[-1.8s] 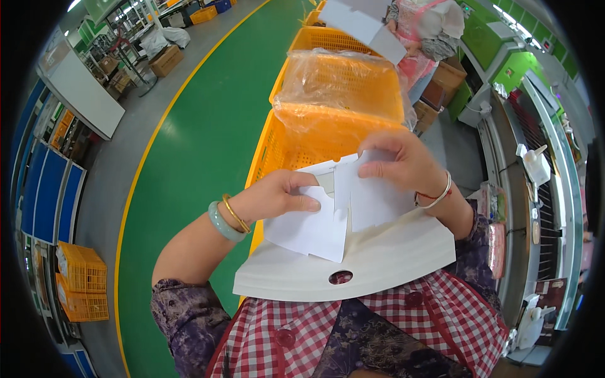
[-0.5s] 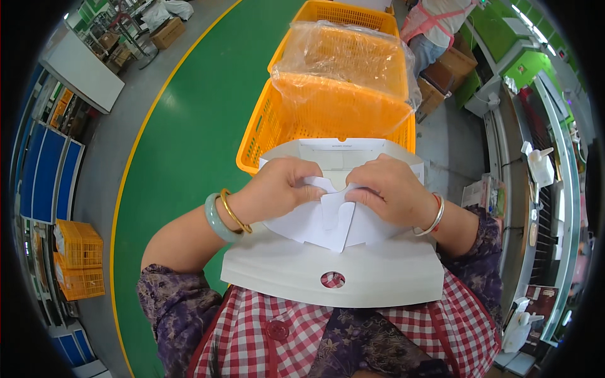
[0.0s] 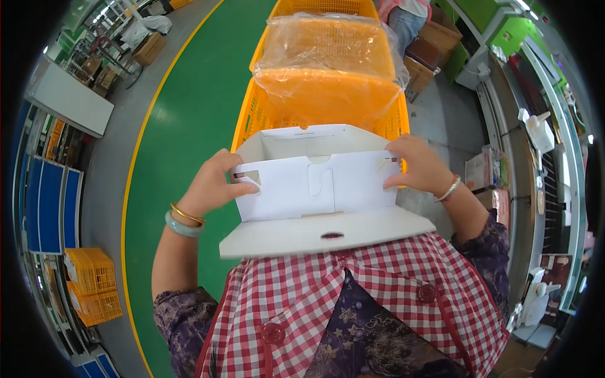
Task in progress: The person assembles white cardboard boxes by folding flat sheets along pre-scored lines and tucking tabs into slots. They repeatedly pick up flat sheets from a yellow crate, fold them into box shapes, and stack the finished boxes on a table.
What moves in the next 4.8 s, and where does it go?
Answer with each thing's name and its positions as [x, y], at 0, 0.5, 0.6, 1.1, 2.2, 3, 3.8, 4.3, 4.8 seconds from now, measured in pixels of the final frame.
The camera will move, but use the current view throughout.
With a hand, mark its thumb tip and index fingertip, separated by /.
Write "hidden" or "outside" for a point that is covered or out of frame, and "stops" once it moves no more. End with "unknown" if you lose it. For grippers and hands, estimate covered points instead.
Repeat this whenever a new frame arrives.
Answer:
white cardboard box: [320, 184] [324, 170] [329, 168] [325, 164] [334, 183] [325, 204] [296, 193] [350, 117] [360, 138]
left hand: [253, 192]/[242, 177] [252, 229]/[267, 198] [257, 231]/[275, 201] [274, 164]/[274, 153] [314, 182]/[306, 161] [295, 181]/[290, 181] [245, 192]/[236, 185] [298, 195]/[292, 193] [323, 192]/[318, 186]
right hand: [385, 182]/[387, 152] [388, 172]/[390, 165] [391, 169]/[392, 162] [382, 155]/[376, 151] [358, 180]/[365, 166] [354, 185]/[356, 185] [334, 194]/[324, 188] [373, 203]/[375, 194] [376, 202]/[380, 195]

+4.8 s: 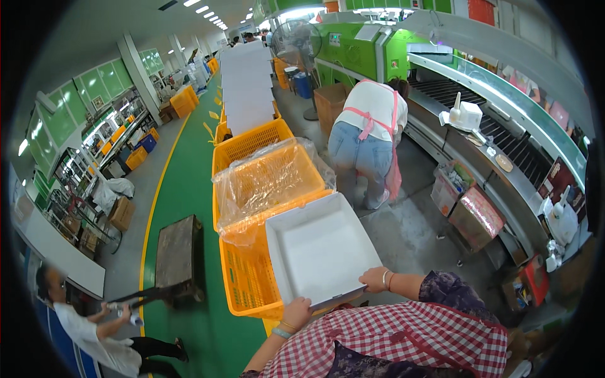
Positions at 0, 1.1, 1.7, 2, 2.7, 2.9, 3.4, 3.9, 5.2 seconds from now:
left hand: [315, 309]/[308, 307] [305, 316]/[300, 314] [303, 315]/[300, 312] [303, 318]/[301, 314] [301, 322]/[299, 320] [301, 324]/[300, 319] [298, 322]/[299, 316] [300, 326]/[301, 321] [317, 307]/[314, 305]
right hand: [366, 292]/[366, 284] [358, 295]/[360, 284] [364, 299]/[370, 291] [364, 297]/[369, 291] [366, 295]/[371, 289] [369, 293]/[372, 290] [369, 291]/[372, 288] [369, 294]/[373, 291] [345, 292]/[348, 288]

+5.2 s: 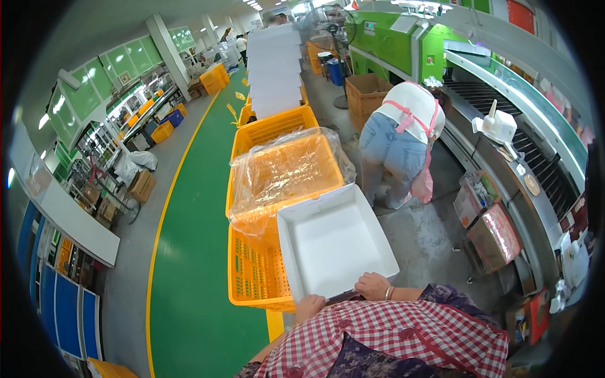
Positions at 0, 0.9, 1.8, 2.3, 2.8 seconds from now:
white cardboard box: [336, 245] [332, 247] [225, 368] outside outside
left hand: [327, 303]/[323, 301] [311, 315]/[308, 314] outside outside outside
right hand: [356, 292]/[360, 289] [373, 290]/[377, 285] [274, 331]/[260, 327] [291, 306]/[280, 300] [298, 249]/[304, 237]

